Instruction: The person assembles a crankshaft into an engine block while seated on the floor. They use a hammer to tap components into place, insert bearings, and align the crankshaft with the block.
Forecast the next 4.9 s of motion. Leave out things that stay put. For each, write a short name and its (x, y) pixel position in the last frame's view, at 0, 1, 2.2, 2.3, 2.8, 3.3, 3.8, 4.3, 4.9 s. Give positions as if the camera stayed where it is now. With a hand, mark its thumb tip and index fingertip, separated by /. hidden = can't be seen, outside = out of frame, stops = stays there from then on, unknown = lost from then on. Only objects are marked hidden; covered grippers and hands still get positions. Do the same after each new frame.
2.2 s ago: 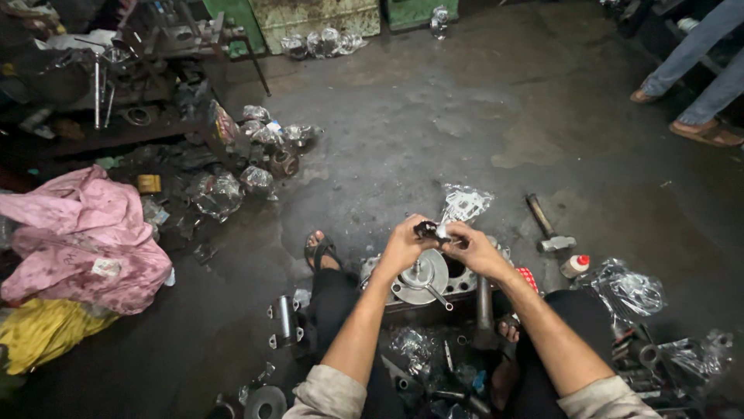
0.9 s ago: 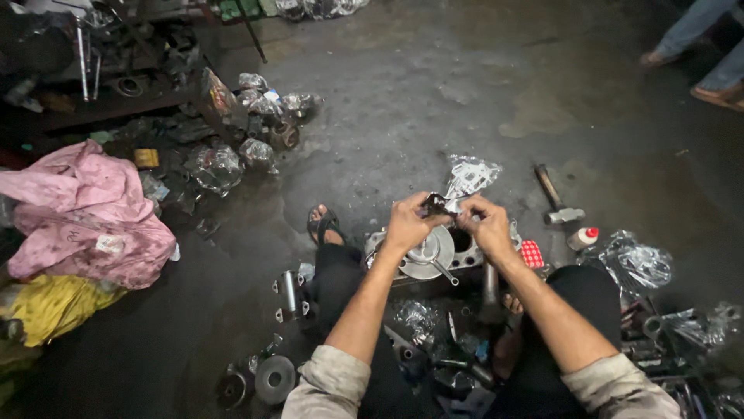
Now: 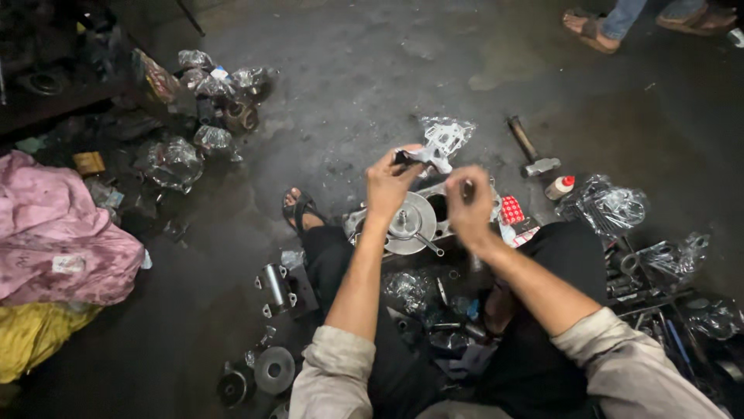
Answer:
steel ball bearing: (412, 158) (415, 191) (417, 196) (408, 208) (406, 225) stops
plastic bearing wrapper: (428, 158) (421, 186) hidden hidden hidden hidden hidden hidden hidden
left hand: (419, 164)/(414, 147) (405, 184)/(406, 177) (426, 214)/(418, 178) (420, 223)/(412, 193) (397, 220)/(384, 187) (294, 247)/(285, 244) (288, 299)/(260, 281) (317, 285)/(290, 274) (485, 227)/(480, 209)
right hand: (444, 184)/(449, 186) (433, 199)/(427, 182) (429, 197)/(419, 188) (421, 205)/(414, 199) (479, 167)/(480, 154) (555, 384)/(550, 369) (622, 377)/(637, 385) (642, 346)/(619, 357) (555, 241)/(546, 233)

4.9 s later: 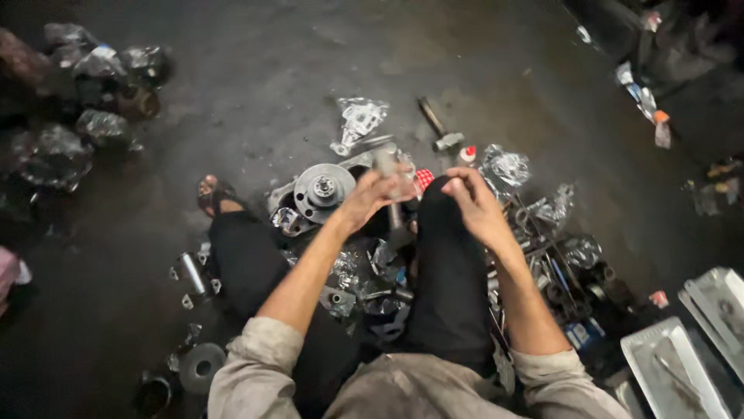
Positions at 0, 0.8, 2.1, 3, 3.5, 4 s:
heavy metal-handled hammer: (393, 200) (388, 190) (344, 188) (358, 115) (374, 190) (346, 184)
steel driver tube: (374, 147) (323, 177) (318, 185) (323, 177) (324, 175) (307, 178)
left hand: (397, 179)/(393, 165) (333, 176)/(323, 159) (329, 182)/(318, 164) (331, 180)/(318, 161) (332, 182)/(322, 166) (331, 181)/(320, 172)
right hand: (457, 187)/(450, 182) (383, 190)/(400, 186) (345, 202)/(350, 189) (362, 151)/(352, 132) (358, 203)/(364, 206) (333, 194)/(340, 195)

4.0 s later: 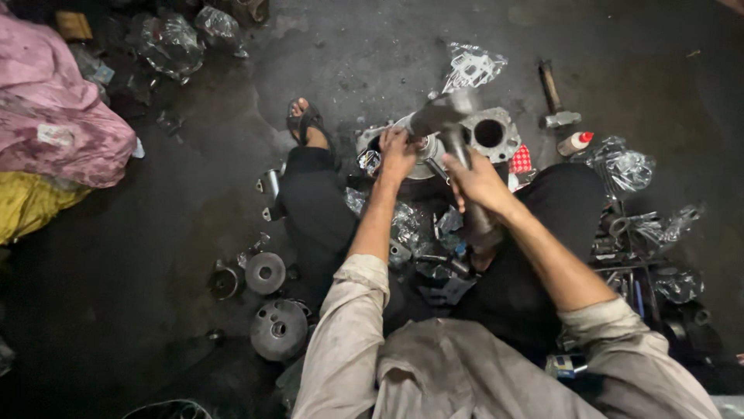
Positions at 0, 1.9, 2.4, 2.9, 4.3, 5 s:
heavy metal-handled hammer: (458, 149) (487, 151) (487, 151) (490, 149) (470, 147) (470, 117)
steel driver tube: (406, 128) (329, 126) (341, 121) (396, 113) (420, 132) (420, 133)
left hand: (430, 137)/(421, 125) (332, 101)/(334, 122) (353, 101)/(350, 117) (411, 115)/(411, 102) (428, 138)/(423, 114) (426, 140)/(424, 118)

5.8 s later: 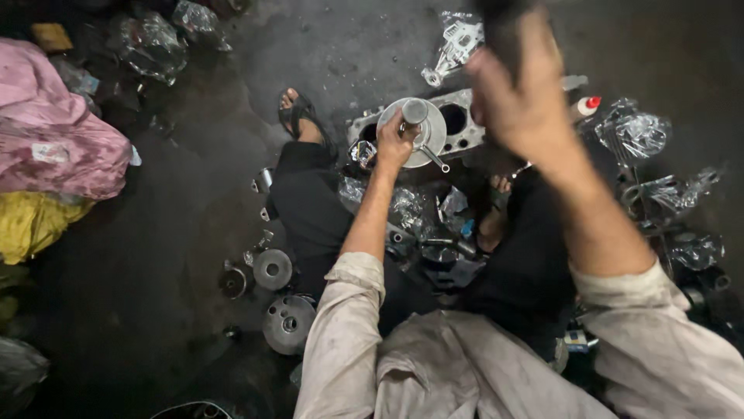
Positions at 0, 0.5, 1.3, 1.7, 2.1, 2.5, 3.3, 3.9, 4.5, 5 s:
heavy metal-handled hammer: (507, 41) (500, 124) (455, 152) (471, 58) (487, 119) (482, 132) (509, 143) stops
steel driver tube: (412, 118) (411, 116) (408, 123) (411, 118) (407, 113) (383, 92) (609, 271) hidden hidden hidden
steel ball bearing: (364, 152) (364, 152) (364, 152) (364, 152) (364, 152) (364, 152) (364, 152) (364, 152) (374, 129) (383, 111)
plastic bearing wrapper: (364, 152) (364, 152) (364, 152) (364, 152) (364, 152) (364, 152) (364, 152) (364, 152) (375, 128) (384, 107)
left hand: (422, 126)/(414, 104) (422, 125)/(414, 106) (418, 120)/(411, 98) (417, 126)/(413, 109) (420, 117)/(413, 104) (409, 101)/(397, 75) (422, 120)/(396, 109) (419, 118)/(406, 141) (376, 147)/(354, 131) (383, 117)/(377, 126)
right hand: (482, 63)/(498, 46) (483, 135)/(484, 128) (445, 162)/(446, 156) (451, 74)/(463, 63) (472, 119)/(478, 120) (471, 119)/(490, 105) (647, 239)/(651, 232) (454, 148)/(423, 179) (449, 138)/(432, 152) (431, 153)/(431, 158)

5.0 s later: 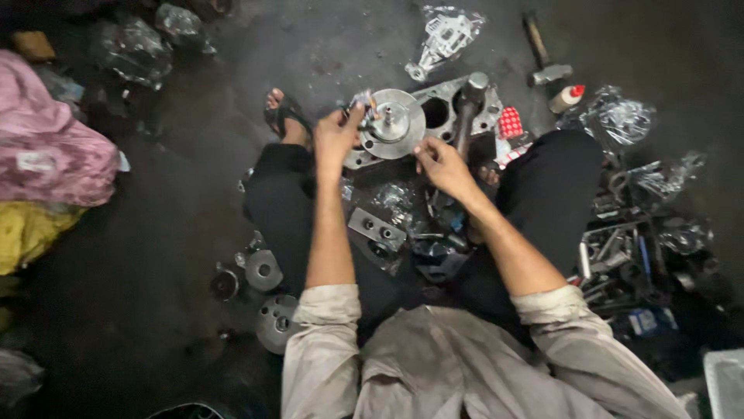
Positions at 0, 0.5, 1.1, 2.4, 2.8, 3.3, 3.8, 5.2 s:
steel ball bearing: (362, 107) (386, 109) (395, 87) (390, 78) (409, 86) (402, 93) (355, 62) (394, 106)
plastic bearing wrapper: (363, 104) (389, 109) (400, 88) (394, 76) (415, 88) (412, 92) (360, 56) (397, 107)
left hand: (363, 114)/(359, 122) (381, 104)/(379, 105) (383, 78)/(390, 74) (391, 85)/(387, 66) (404, 90)/(404, 66) (408, 102)/(400, 82) (350, 58)/(344, 55) (380, 83)/(371, 71)
right hand: (414, 148)/(414, 153) outside (401, 111)/(402, 70) (404, 92)/(410, 73) (428, 93)/(420, 83) (418, 104)/(422, 73) (390, 142)/(385, 123) (408, 102)/(391, 102)

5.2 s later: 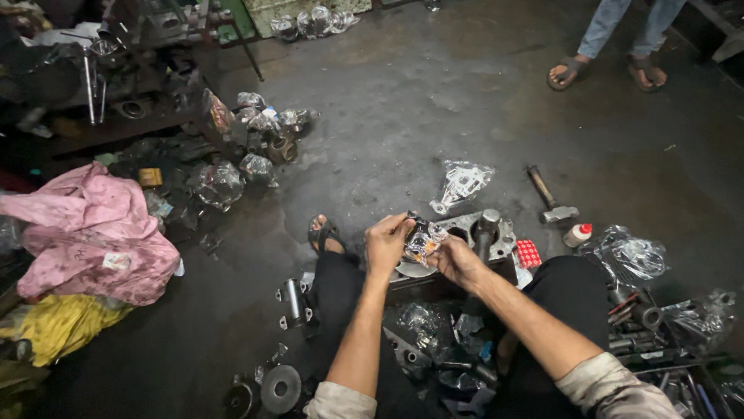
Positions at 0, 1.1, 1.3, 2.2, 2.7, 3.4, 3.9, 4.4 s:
steel ball bearing: (423, 239) (440, 226) (434, 234) (427, 234) (415, 249) stops
left hand: (412, 221)/(404, 212) (431, 253)/(419, 217) (433, 253)/(426, 219) (428, 249)/(412, 214) (407, 242)/(400, 222) (399, 251)/(395, 237) (412, 246)/(410, 234) (461, 256)/(459, 238)
right hand: (435, 236)/(420, 235) (447, 230)/(437, 214) (445, 236)/(431, 221) (426, 247)/(426, 225) (411, 259)/(409, 234) (651, 356)/(638, 357) (616, 380)/(623, 384) (528, 266)/(535, 240)

